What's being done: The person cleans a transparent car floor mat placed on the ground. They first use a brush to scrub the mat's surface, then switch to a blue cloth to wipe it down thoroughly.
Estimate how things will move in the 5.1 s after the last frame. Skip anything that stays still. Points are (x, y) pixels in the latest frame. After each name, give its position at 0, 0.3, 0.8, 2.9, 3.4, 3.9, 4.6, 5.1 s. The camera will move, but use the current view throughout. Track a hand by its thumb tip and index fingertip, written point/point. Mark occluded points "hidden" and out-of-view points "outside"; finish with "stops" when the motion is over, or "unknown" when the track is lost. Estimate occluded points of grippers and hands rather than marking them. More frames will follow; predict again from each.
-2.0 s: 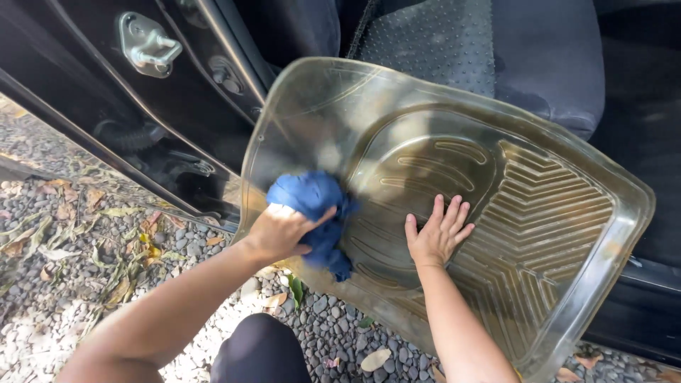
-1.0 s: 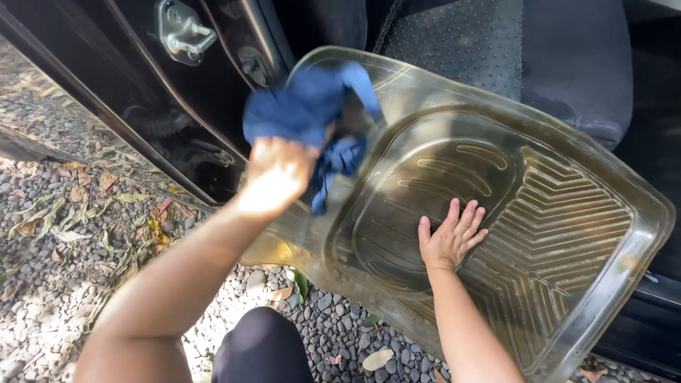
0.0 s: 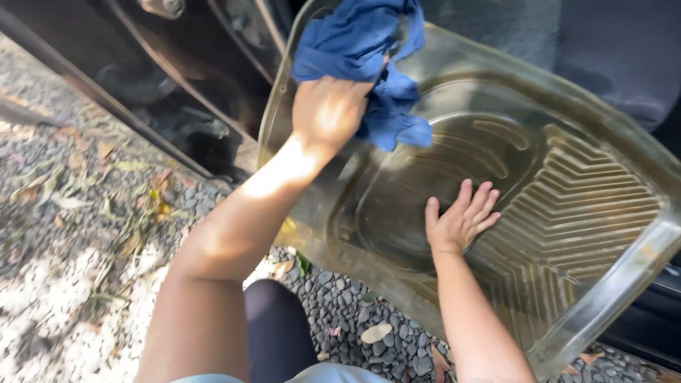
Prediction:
blue cloth: (364, 62) (327, 179) (261, 130) (327, 171) (288, 167) (340, 218) (433, 147) (390, 241)
transparent car floor mat: (463, 186) (455, 191) (450, 193) (463, 193) (468, 201) (470, 194) (468, 196) (463, 196)
left hand: (375, 102)/(380, 102) (334, 214)/(338, 187) (276, 167)/(289, 141) (339, 179)/(364, 144) (296, 162)/(309, 152) (343, 237)/(342, 233) (428, 163)/(433, 157) (385, 266)/(413, 256)

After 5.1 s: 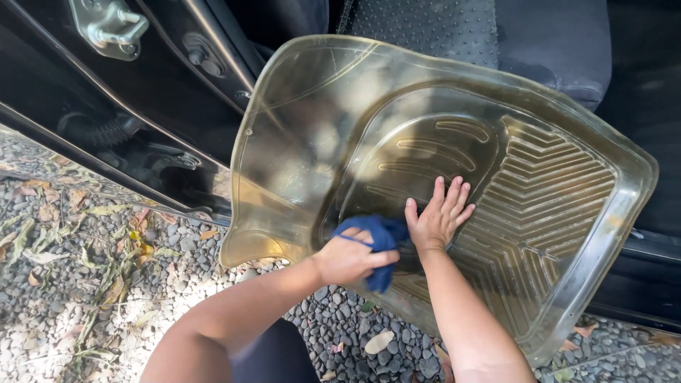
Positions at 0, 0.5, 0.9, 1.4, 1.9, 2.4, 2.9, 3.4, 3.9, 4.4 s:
blue cloth: (375, 243) (404, 160) (391, 167) (388, 168) (443, 137) (436, 154) (470, 331) (412, 280) (574, 324) (674, 325)
transparent car floor mat: (436, 189) (432, 190) (432, 190) (435, 191) (463, 184) (449, 202) (449, 207) (438, 204) (440, 203) (462, 197)
left hand: (373, 268)/(398, 253) (399, 186)/(415, 162) (355, 207)/(364, 196) (354, 311)/(392, 307) (397, 305)/(404, 298) (378, 190)/(387, 169) (377, 186)/(390, 166) (375, 185)/(385, 165) (373, 185)/(383, 163) (371, 206)/(378, 194)
right hand: (416, 200)/(440, 177) (418, 205)/(453, 179) (369, 193)/(378, 163) (373, 193)/(376, 171) (412, 159)/(434, 127) (400, 170)/(430, 141) (467, 353)/(458, 332) (417, 282)/(423, 288) (587, 320)/(604, 325) (667, 337)/outside

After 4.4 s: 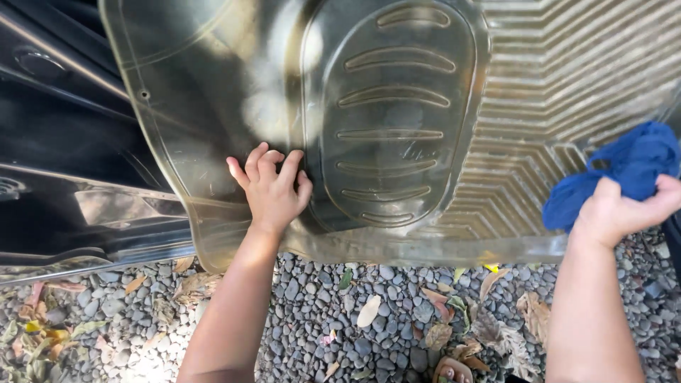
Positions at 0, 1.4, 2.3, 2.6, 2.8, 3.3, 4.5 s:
blue cloth: (617, 170) (345, 163) (501, 178) (488, 165) (357, 226) (555, 228) (525, 192)
transparent car floor mat: (388, 122) (374, 117) (378, 124) (379, 125) (382, 125) (384, 128) (376, 126)
left hand: (297, 172)/(299, 154) (309, 190)/(311, 160) stops
right hand: (614, 184)/(648, 180) (327, 171)/(318, 157) (503, 180)/(510, 163) (461, 184)/(464, 172) (359, 258)/(342, 236) (539, 249)/(535, 227) (534, 202)/(524, 177)

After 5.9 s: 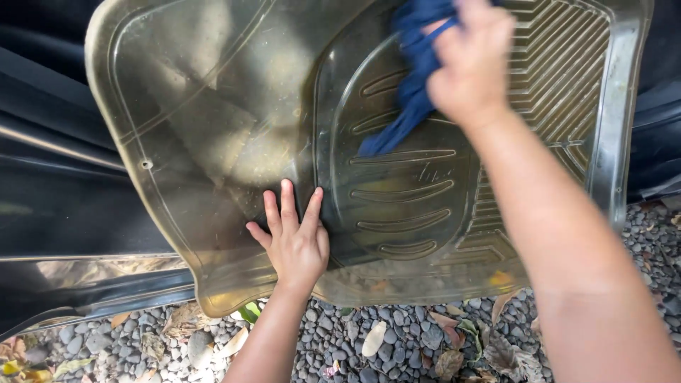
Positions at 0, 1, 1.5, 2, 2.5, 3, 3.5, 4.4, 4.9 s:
blue cloth: (424, 59) (536, 159) (445, 154) (544, 135) (625, 244) (513, 258) (598, 179) (542, 265) (544, 267)
left hand: (314, 220)/(321, 189) (309, 218)/(318, 188) (386, 202)/(386, 167) (427, 197)/(419, 153) (432, 191)/(423, 149) stops
right hand: (439, 59)/(421, 41) (509, 183)/(529, 137) (428, 190)/(424, 163) (550, 165)/(534, 131) (615, 265)/(627, 229) (524, 285)/(506, 262) (590, 198)/(594, 166) (548, 284)/(537, 255) (548, 278)/(544, 249)

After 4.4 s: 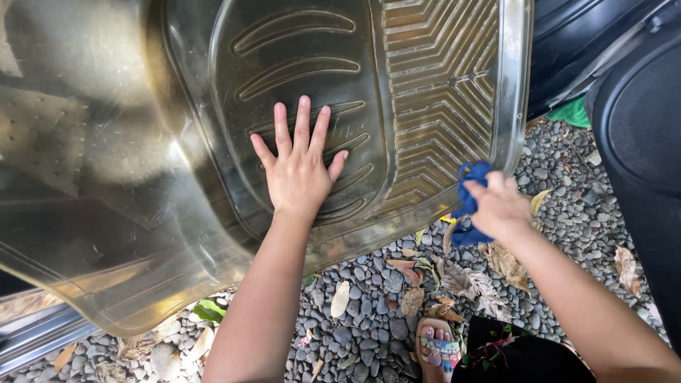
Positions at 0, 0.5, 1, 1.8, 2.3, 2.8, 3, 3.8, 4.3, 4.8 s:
blue cloth: (472, 197) (476, 198) (347, 323) (444, 127) (374, 194) (384, 166) (372, 164) (371, 164) (325, 131) (365, 78)
transparent car floor mat: (285, 115) (286, 114) (288, 116) (287, 117) (288, 115) (289, 115) (278, 113) (303, 114) (307, 105) (309, 109)
left hand: (344, 153)/(327, 109) (344, 152)/(328, 109) (348, 152)/(329, 107) (344, 156)/(327, 111) (342, 155)/(326, 111) (325, 147)/(325, 115) (314, 156)/(321, 131) (287, 276)/(262, 216) (264, 277)/(270, 233) (264, 269)/(270, 226)
right hand: (480, 213)/(468, 189) (480, 208)/(473, 181) (378, 308)/(332, 316) (459, 144)/(463, 115) (367, 230)/(360, 214) (377, 195)/(372, 171) (360, 203)/(353, 170) (369, 184)/(360, 157) (313, 155)/(309, 126) (364, 88)/(381, 52)

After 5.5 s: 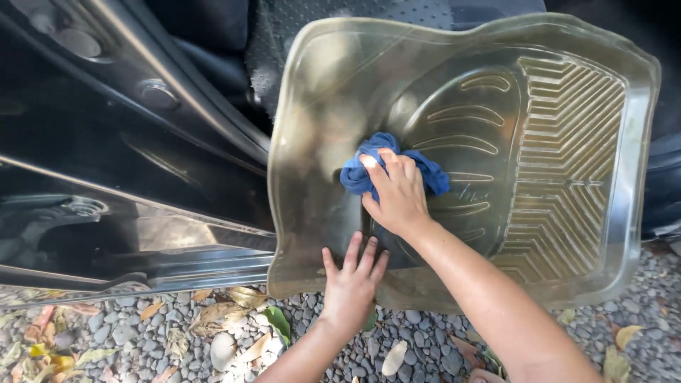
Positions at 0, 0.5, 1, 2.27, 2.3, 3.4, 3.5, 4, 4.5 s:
blue cloth: (388, 168) (488, 78) (416, 120) (467, 52) (447, 54) (280, 152) (289, 93) (491, 56) (386, 155)
left hand: (368, 289)/(387, 251) (369, 304)/(383, 252) (381, 234)/(371, 191) (370, 227)/(370, 187) (370, 227)/(370, 187) (370, 227)/(365, 204) (370, 227)/(370, 189) stops
right hand: (371, 190)/(366, 159) (478, 96)/(499, 58) (406, 142)/(401, 102) (432, 87)/(475, 22) (417, 92)/(449, 30) (309, 168)/(269, 144) (313, 120)/(277, 86) (483, 75)/(518, 13) (392, 182)/(382, 141)

